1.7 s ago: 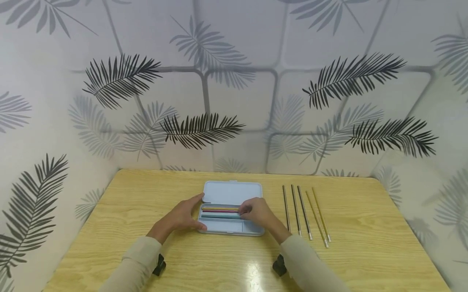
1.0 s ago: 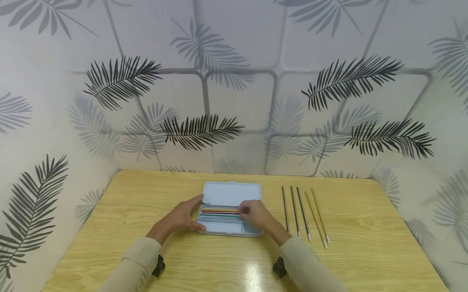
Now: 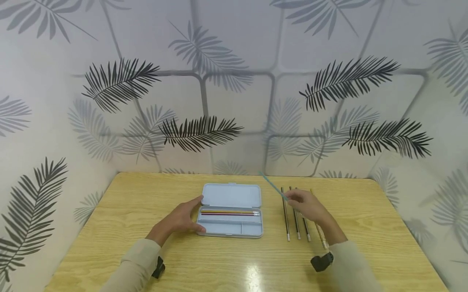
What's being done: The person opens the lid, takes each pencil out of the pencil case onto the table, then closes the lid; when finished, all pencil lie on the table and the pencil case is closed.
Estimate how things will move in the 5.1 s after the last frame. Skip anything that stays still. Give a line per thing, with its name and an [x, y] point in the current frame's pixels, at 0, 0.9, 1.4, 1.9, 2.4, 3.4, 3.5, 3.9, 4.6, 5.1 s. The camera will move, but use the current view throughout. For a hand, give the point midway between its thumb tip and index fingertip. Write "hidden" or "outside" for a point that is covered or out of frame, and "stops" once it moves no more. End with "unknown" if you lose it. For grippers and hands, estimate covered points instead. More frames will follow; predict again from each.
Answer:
teal pencil: [277, 190] [324, 206] [327, 213] [326, 212] stops
red pencil: [229, 213] [229, 213] [229, 213] [229, 213] [229, 213] [221, 216] [220, 216] [220, 216] [222, 211] [236, 192]
right hand: [283, 194] [320, 204] [322, 210] unknown

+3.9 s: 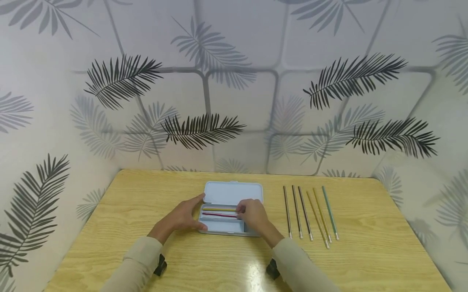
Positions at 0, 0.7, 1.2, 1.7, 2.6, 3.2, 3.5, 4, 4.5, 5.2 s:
red pencil: [222, 215] [225, 210] [238, 191] [288, 187] [338, 210] [339, 216] stops
right hand: [238, 209] [238, 207] [249, 196] [285, 188] [328, 202] [332, 208] [331, 206] [287, 195] [248, 207] [239, 214]

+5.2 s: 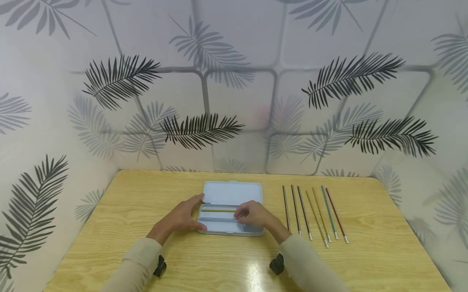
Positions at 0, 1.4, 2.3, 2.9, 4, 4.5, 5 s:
black striped pencil: hidden [237, 195] [303, 192] [336, 201] [344, 214] stops
right hand: [238, 213] [248, 200] [299, 188] [327, 195] [336, 209] [302, 196] [255, 202]

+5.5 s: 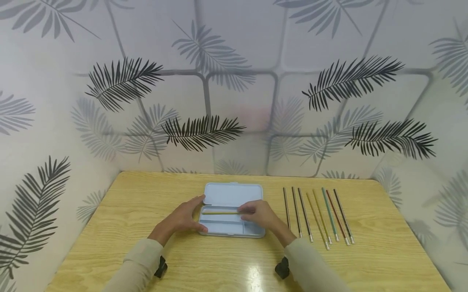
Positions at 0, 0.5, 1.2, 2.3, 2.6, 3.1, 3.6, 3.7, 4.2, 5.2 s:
yellow pencil: [224, 213] [224, 217] [225, 207] [292, 184] [314, 197] [345, 206] [356, 216] stops
right hand: [241, 209] [239, 210] [240, 205] [291, 186] [308, 188] [337, 198] [349, 208] [349, 210] [338, 200] [255, 183]

